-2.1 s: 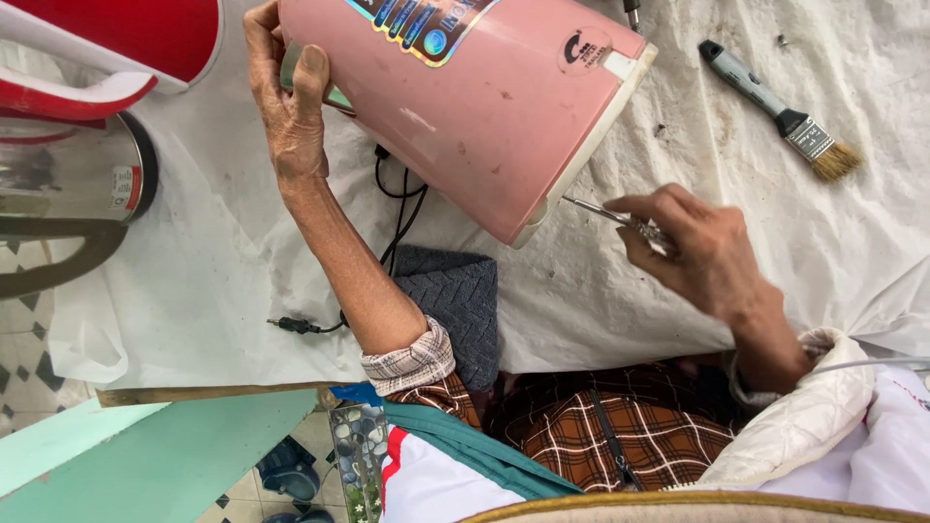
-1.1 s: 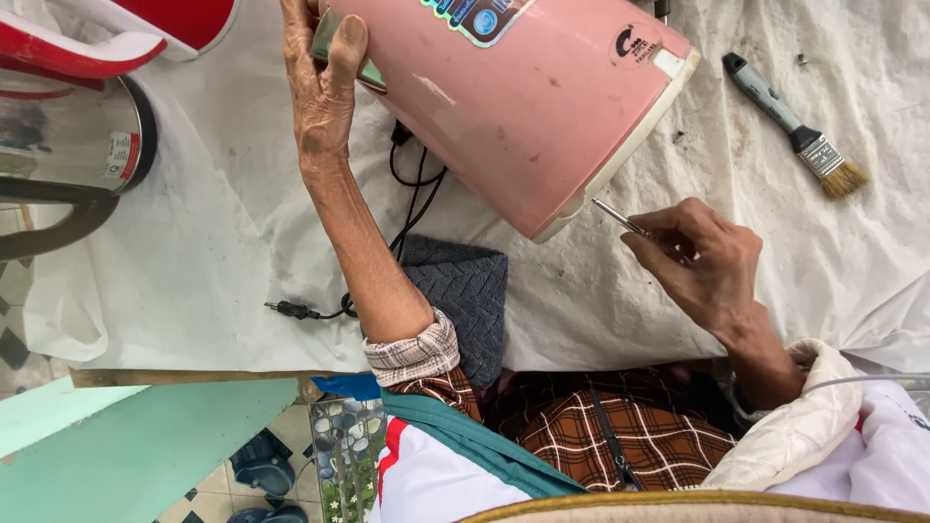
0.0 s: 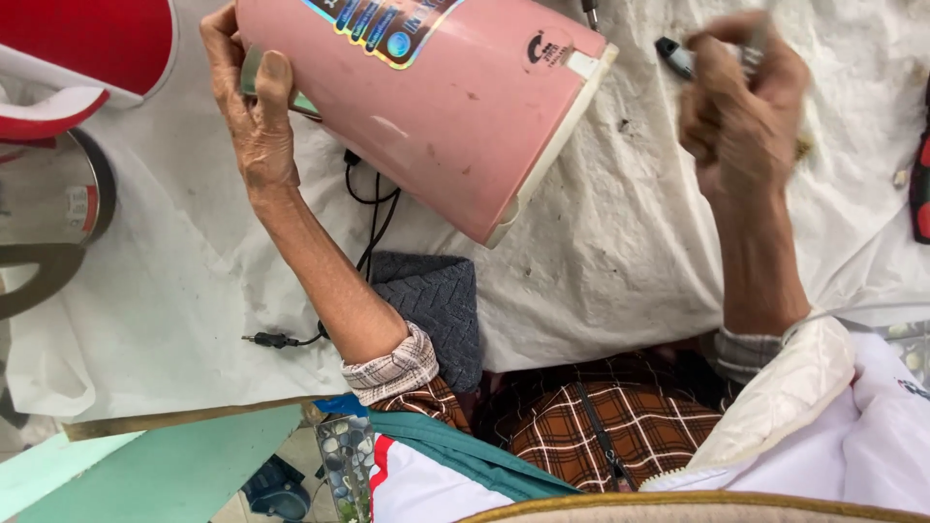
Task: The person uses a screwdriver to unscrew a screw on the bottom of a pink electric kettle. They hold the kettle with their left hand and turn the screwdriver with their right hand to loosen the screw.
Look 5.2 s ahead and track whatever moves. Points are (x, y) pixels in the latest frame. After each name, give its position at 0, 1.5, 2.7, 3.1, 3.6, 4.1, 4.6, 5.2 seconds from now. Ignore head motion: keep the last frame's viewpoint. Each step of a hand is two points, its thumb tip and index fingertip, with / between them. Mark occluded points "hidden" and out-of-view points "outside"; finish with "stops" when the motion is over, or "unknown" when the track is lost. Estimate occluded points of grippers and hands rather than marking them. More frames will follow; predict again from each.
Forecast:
pink electric kettle: (427, 90) (426, 86) (427, 92) (431, 97) (433, 97) (431, 92) (435, 81) (426, 51)
small metal screwdriver: (750, 52) (608, 92) (605, 93) (603, 104) (603, 111) (602, 113) (604, 103) (606, 101)
left hand: (282, 64)/(248, 7) (283, 69)/(248, 7) (279, 62)/(250, 8) (282, 66)/(252, 9) (274, 62)/(243, 5) (278, 60)/(244, 6) (406, 99)/(380, 18) (566, 185)/(562, 41)
right hand: (703, 50)/(703, 50) (578, 108)/(587, 59) (568, 115)/(586, 63) (553, 132)/(578, 71) (548, 134)/(583, 68) (546, 135)/(583, 70) (548, 139)/(583, 63) (557, 133)/(585, 60)

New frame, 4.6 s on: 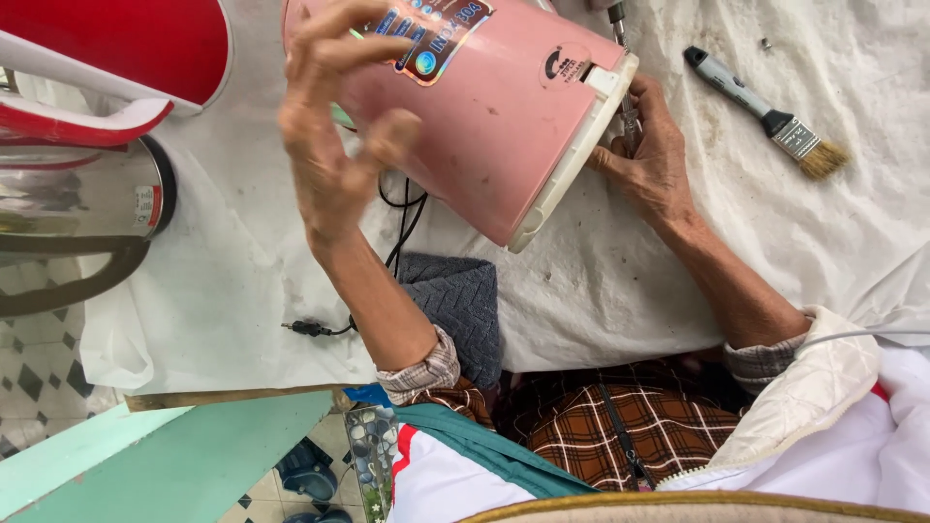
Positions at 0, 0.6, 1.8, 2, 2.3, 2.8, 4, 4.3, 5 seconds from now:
pink electric kettle: (462, 96) (453, 71) (448, 85) (448, 85) (449, 87) (449, 85) (456, 96) stops
small metal screwdriver: (629, 119) (631, 118) (690, 119) (684, 177) (605, 220) stops
left hand: (429, 127)/(408, 52) (584, 205)/(583, 69) (567, 177)/(585, 73) (569, 178)/(583, 73) (577, 180)/(585, 75) (578, 184)/(584, 76) (302, 43)/outside (309, 33)/(282, 7) (302, 40)/(284, 23)
right hand: (571, 153)/(609, 79) (580, 148)/(612, 77) (691, 147)/(687, 119) (688, 190)/(682, 178) (605, 240)/(599, 215) (605, 246)/(597, 222) (610, 238)/(600, 219) stops

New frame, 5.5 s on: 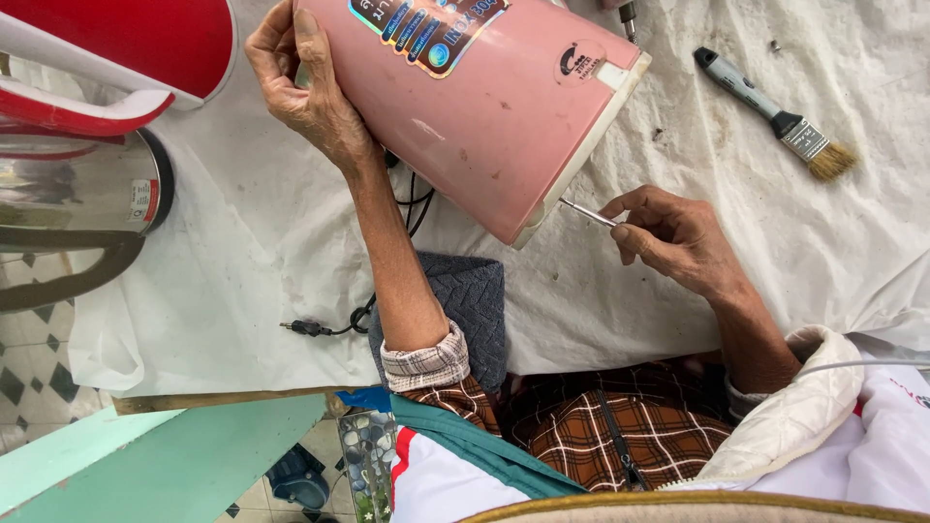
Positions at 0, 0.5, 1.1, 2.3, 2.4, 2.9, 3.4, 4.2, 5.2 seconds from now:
pink electric kettle: (468, 90) (472, 92) (471, 92) (486, 101) (490, 98) stops
small metal screwdriver: (604, 221) (605, 221) (605, 220) (628, 241) (627, 241) (616, 237) (621, 230) stops
right hand: (616, 237)/(608, 218) (614, 237)/(606, 220) (618, 238)/(614, 214) (627, 227)/(614, 225) (625, 232)/(614, 220) (613, 237)/(615, 231) (615, 245)/(604, 213) (602, 255)/(609, 215) (617, 239)/(607, 216)

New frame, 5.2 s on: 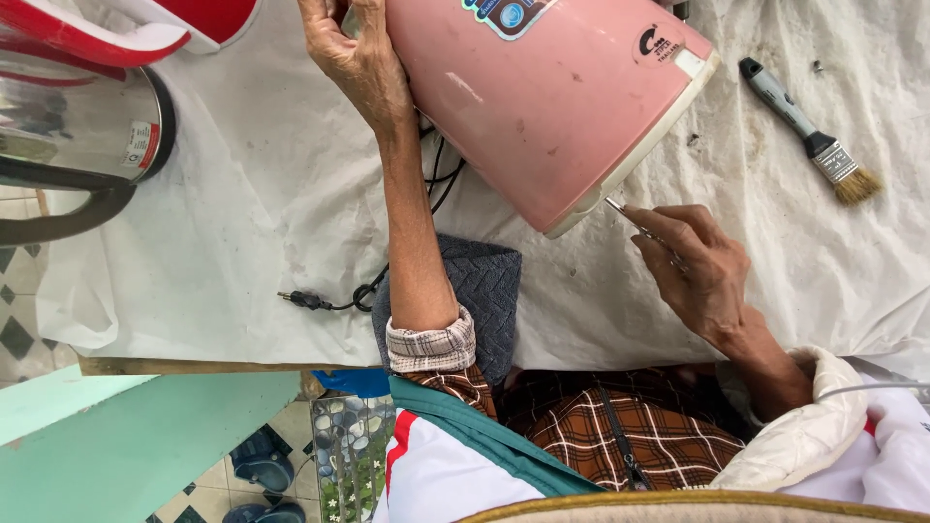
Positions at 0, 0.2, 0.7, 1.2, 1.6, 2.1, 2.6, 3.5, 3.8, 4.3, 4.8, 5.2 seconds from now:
small metal screwdriver: (644, 232) (632, 226) (641, 232) (648, 233) (640, 230) (631, 225) (635, 233) (633, 231) (635, 232) (772, 257) (659, 226) (636, 230)
right hand: (637, 240)/(633, 215) (639, 245)/(632, 217) (625, 256)/(632, 210) (636, 247)/(637, 220) (629, 245)/(636, 220) (646, 237)/(640, 219) (630, 251)/(632, 224) (631, 252)/(636, 225) (650, 238)/(634, 224) (763, 269)/(799, 261) (658, 244)/(667, 216) (632, 248)/(637, 219)

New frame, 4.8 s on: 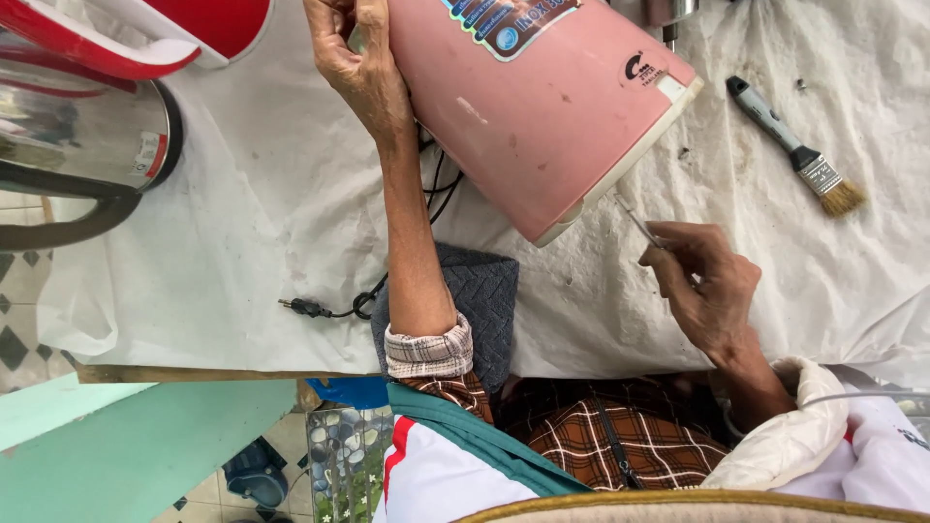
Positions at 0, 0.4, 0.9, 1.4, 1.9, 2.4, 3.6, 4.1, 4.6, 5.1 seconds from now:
pink electric kettle: (532, 90) (531, 94) (530, 95) (528, 94) (528, 96) (531, 99) (522, 64) (511, 77) (527, 82) (528, 86)
small metal screwdriver: (650, 237) (628, 241) (639, 242) (625, 241) (623, 243) (619, 241) (683, 40) hidden hidden hidden
left hand: outside (372, 5)/outside (371, 2)/outside (363, 4)/outside (364, 7)/outside (369, 10)/outside outside outside outside outside
right hand: (649, 255)/(657, 228) (625, 258)/(628, 230) (621, 249)/(627, 228) (619, 259)/(624, 234) (616, 273)/(625, 221) (629, 253)/(622, 235) (674, 64)/(684, 48) (696, 129)/(673, 50) (654, 155)/(654, 74) (669, 178)/(641, 83)

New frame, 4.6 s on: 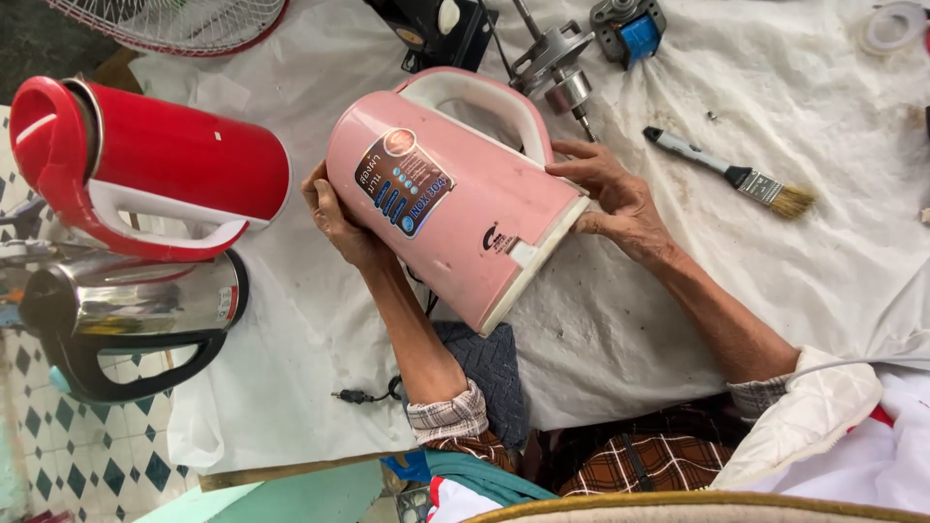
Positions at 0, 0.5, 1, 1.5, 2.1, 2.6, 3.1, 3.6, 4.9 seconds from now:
left hand: (315, 180)/(325, 166) (322, 181)/(332, 169) (327, 182)/(335, 169) (329, 178)/(337, 165) (330, 182)/(339, 168) (328, 182)/(342, 170) (330, 180)/(344, 168) (333, 185)/(347, 172) (328, 185)/(337, 169)
right hand: (568, 225)/(553, 163) (577, 244)/(549, 169) (582, 233)/(562, 167) (583, 235)/(559, 166) (563, 253)/(552, 213) (561, 255)/(553, 226) (568, 249)/(563, 221) (538, 282)/(551, 217) (578, 215)/(577, 166)

